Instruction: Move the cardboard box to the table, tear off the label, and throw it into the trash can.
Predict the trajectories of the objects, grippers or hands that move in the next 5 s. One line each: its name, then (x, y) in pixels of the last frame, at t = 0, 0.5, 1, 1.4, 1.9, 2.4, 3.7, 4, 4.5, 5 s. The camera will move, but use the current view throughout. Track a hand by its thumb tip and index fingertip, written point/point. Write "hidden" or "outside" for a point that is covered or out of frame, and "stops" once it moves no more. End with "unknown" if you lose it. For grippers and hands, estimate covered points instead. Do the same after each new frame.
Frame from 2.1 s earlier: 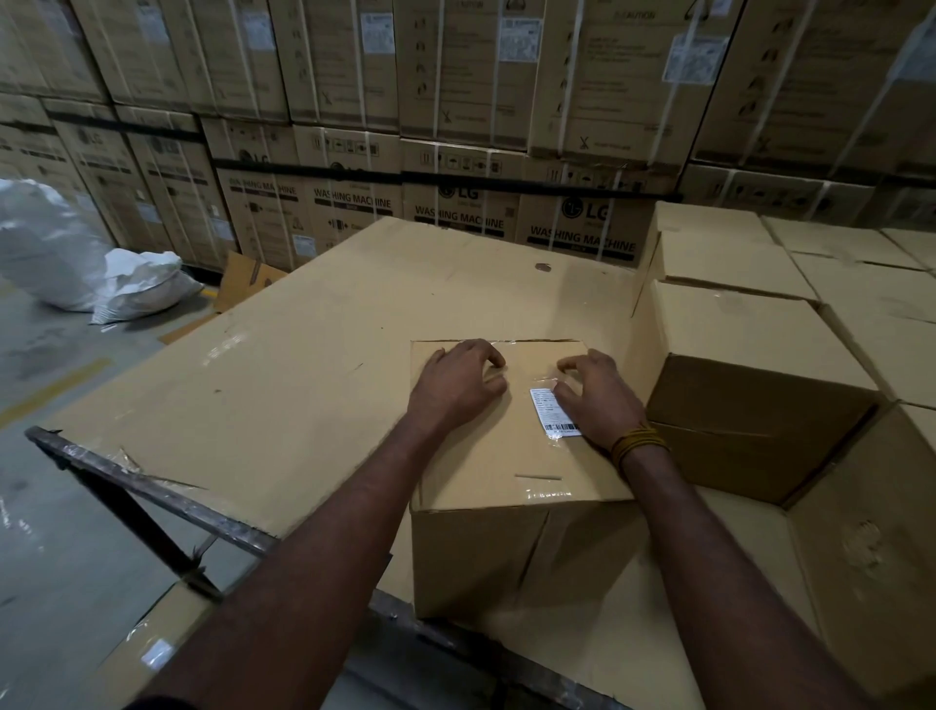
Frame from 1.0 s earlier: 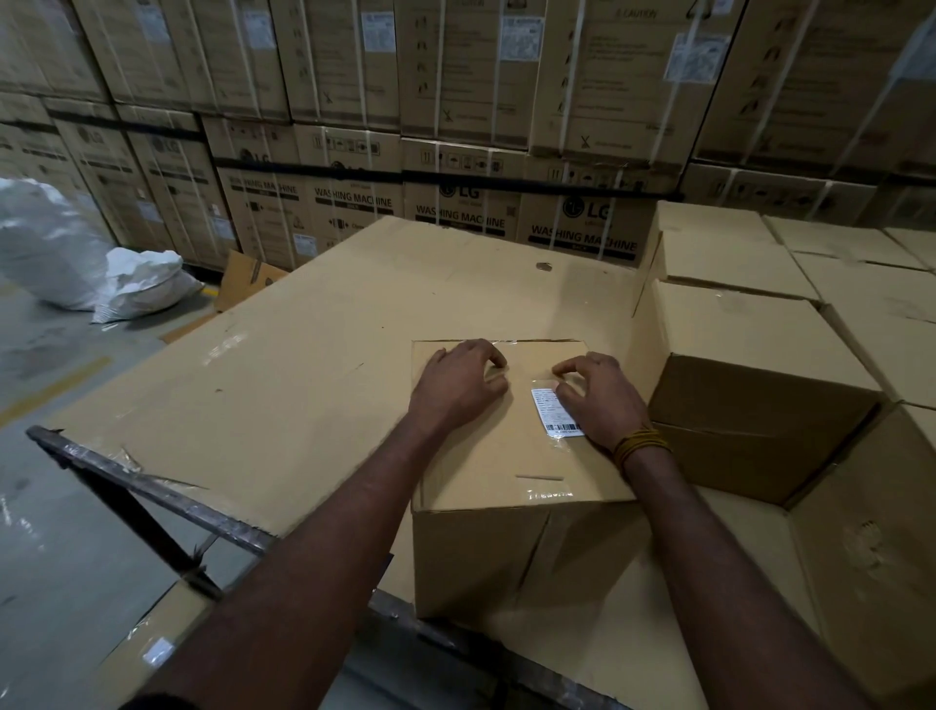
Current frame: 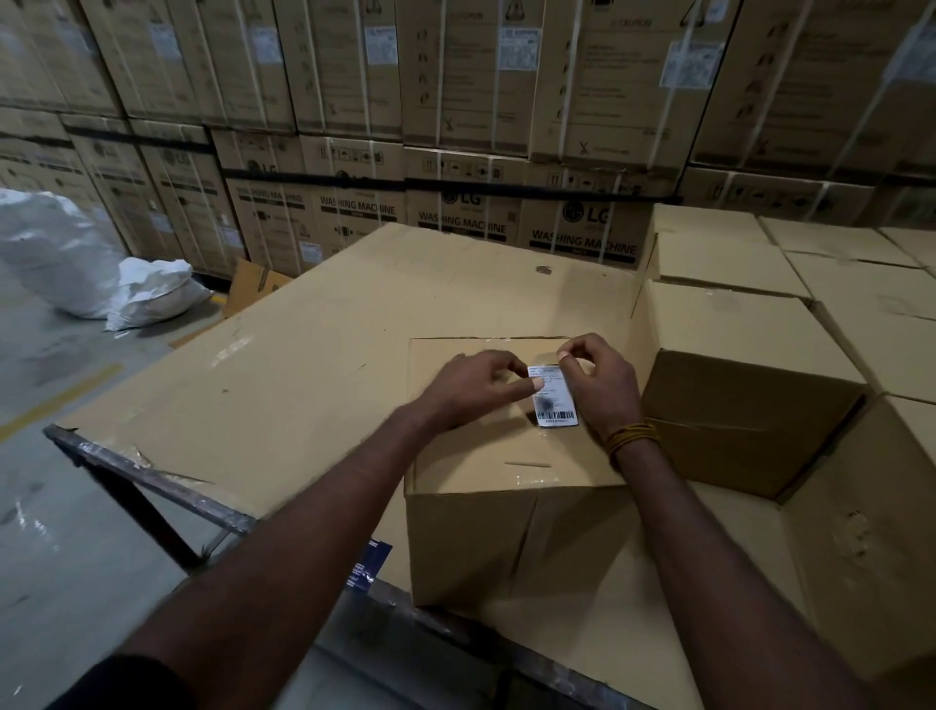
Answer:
white barcode label with tape: (553, 397) (554, 389) (506, 355) (486, 361) (491, 370) (496, 377) stops
left hand: (542, 380)/(527, 378) (542, 375)/(536, 385) (490, 345)/(493, 350) (478, 343)/(488, 342) (480, 349)/(482, 316) (485, 353)/(498, 349) (489, 357)/(500, 353) stops
right hand: (566, 352)/(562, 354) (578, 352)/(563, 345) (555, 413)/(550, 389) (512, 416)/(535, 380) (507, 419)/(532, 383) (502, 411)/(531, 379) (520, 468)/(541, 420) (508, 428)/(535, 389) (505, 432)/(532, 391) (502, 430)/(526, 390)

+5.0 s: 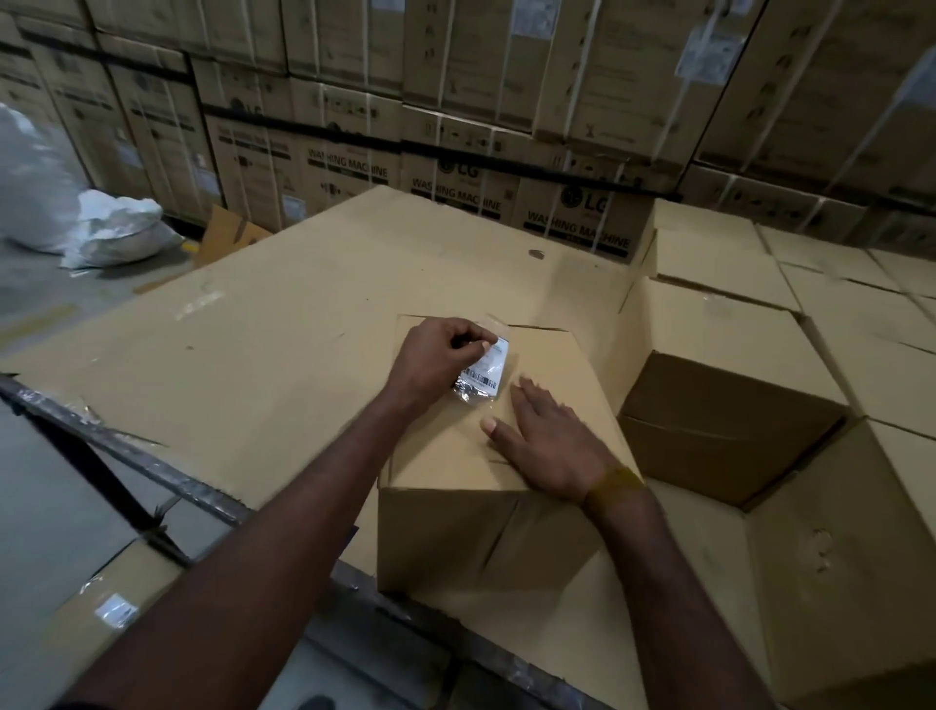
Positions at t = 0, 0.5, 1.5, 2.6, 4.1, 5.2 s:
brown cardboard box: (491, 451) (491, 451) (491, 451) (491, 451) (498, 455) (736, 511)
white barcode label with tape: (484, 367) (484, 367) (486, 368) (488, 355) (459, 402) (731, 447)
left hand: (479, 344)/(492, 342) (481, 343)/(493, 340) (481, 345)/(493, 344) (481, 342)/(491, 341) (448, 384)/(464, 376) (720, 425)/(738, 425)
right hand: (487, 422)/(514, 380) (492, 438)/(518, 391) (496, 450)/(521, 401) (524, 424)/(534, 384) (570, 438)/(595, 409) (822, 507)/(838, 492)

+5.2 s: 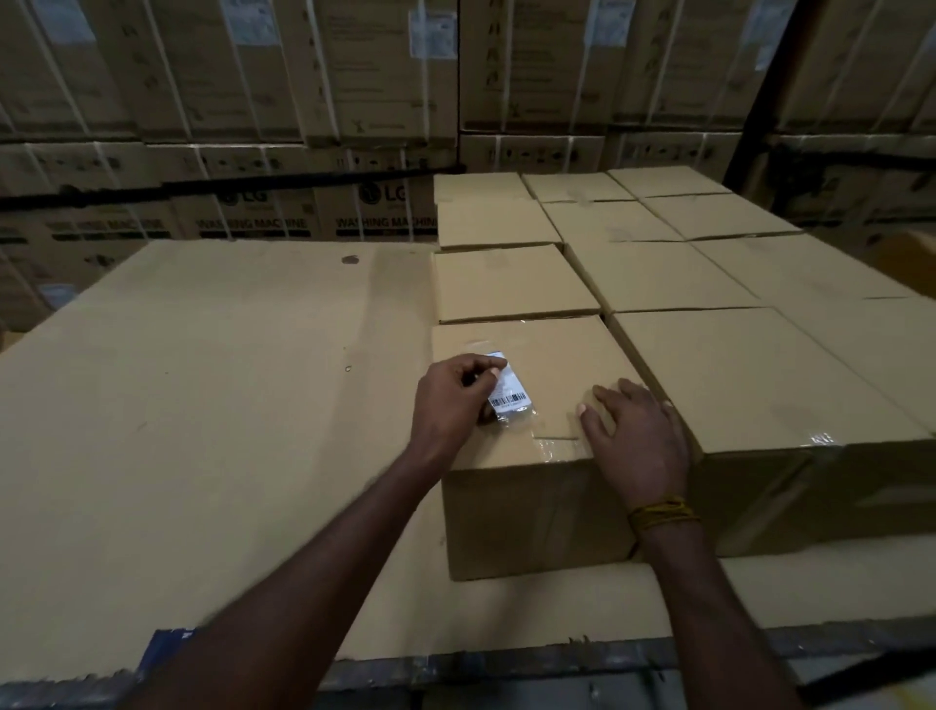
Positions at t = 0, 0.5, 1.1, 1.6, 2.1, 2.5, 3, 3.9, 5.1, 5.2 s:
white barcode label with tape: (506, 386) (546, 461) outside outside outside hidden hidden hidden hidden hidden
left hand: (491, 372)/(505, 365) (534, 445)/(540, 434) outside outside outside outside outside outside outside outside
right hand: (587, 404)/(600, 386) (559, 467)/(573, 435) outside outside outside outside outside outside outside outside

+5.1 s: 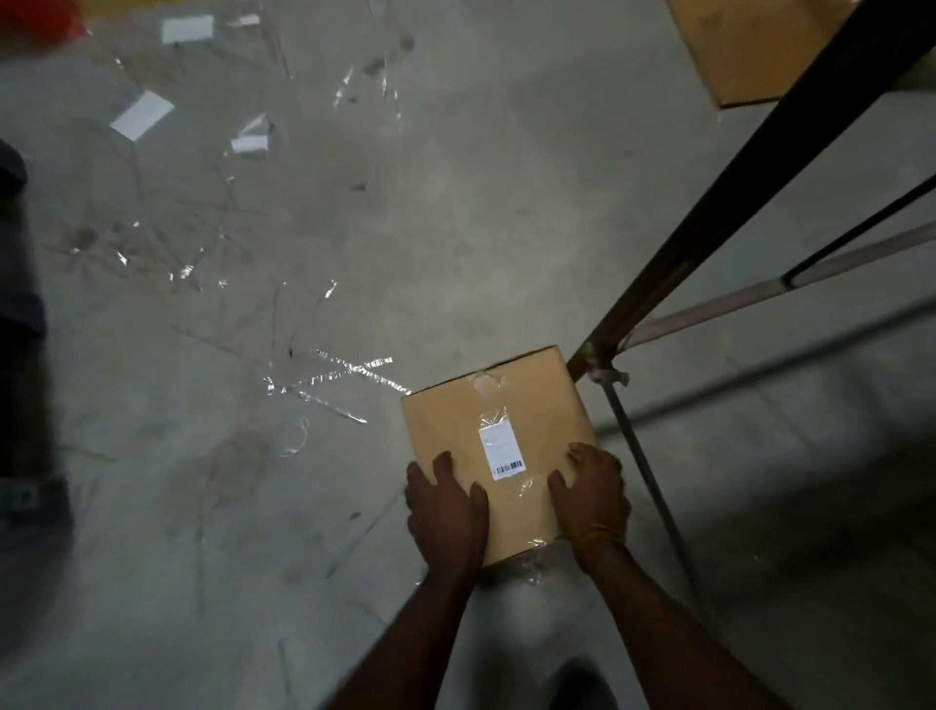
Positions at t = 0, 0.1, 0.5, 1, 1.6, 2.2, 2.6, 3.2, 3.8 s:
brown cardboard box: (500, 457) (500, 457) (485, 472) hidden hidden hidden hidden hidden hidden
white barcode label with tape: (502, 449) (502, 449) (483, 457) hidden hidden hidden hidden hidden hidden
left hand: (476, 486)/(443, 458) (473, 484)/(433, 455) (459, 492)/(416, 461) unknown
right hand: (551, 476)/(570, 449) (553, 473)/(583, 442) (534, 497)/(566, 456) unknown

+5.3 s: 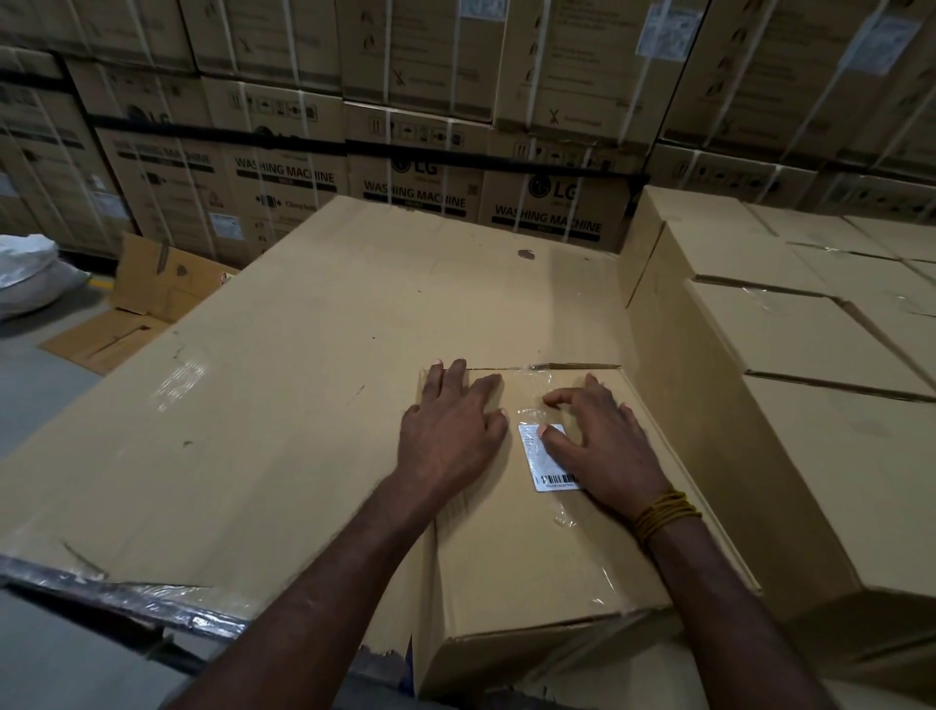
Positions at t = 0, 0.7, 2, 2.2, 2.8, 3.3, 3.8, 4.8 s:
white barcode label with tape: (547, 457) (547, 457) (547, 457) (547, 457) (547, 457) (547, 457) (547, 457) (567, 449)
left hand: (498, 405)/(493, 368) (497, 404)/(493, 367) (498, 406)/(493, 368) (496, 405)/(491, 367) (496, 406)/(492, 368) (497, 405)/(493, 368) (498, 406)/(493, 368) (534, 408)/(536, 415)
right hand: (545, 428)/(545, 400) (543, 427)/(543, 396) (543, 427)/(545, 400) (544, 428)/(548, 408) (544, 426)/(555, 404) (545, 430)/(537, 409) (542, 427)/(540, 393) (586, 396)/(583, 395)

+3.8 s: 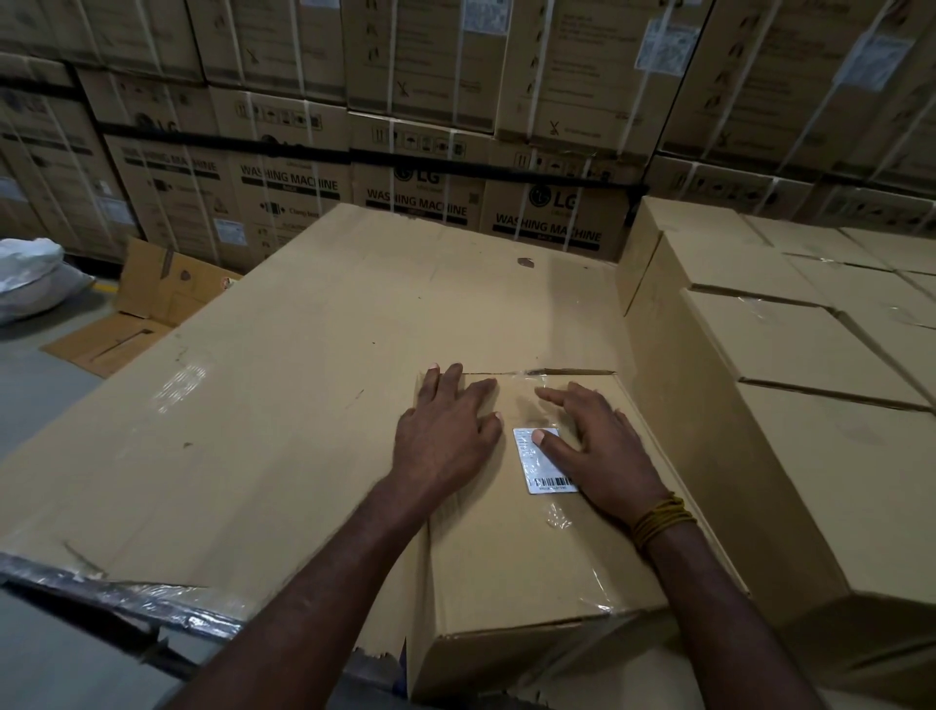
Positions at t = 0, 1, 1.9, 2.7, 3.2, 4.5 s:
white barcode label with tape: (543, 461) (559, 452) (552, 445) (496, 376) stops
left hand: (493, 410)/(489, 373) (528, 411)/(530, 418) (541, 427)/(541, 438) (487, 363)/(495, 373) (485, 357)/(495, 360) (493, 357)/(500, 355)
right hand: (536, 431)/(535, 398) (578, 400)/(576, 399) (587, 436)/(563, 421) (501, 472)/(523, 417) (496, 467)/(525, 411) (486, 493)/(518, 427)

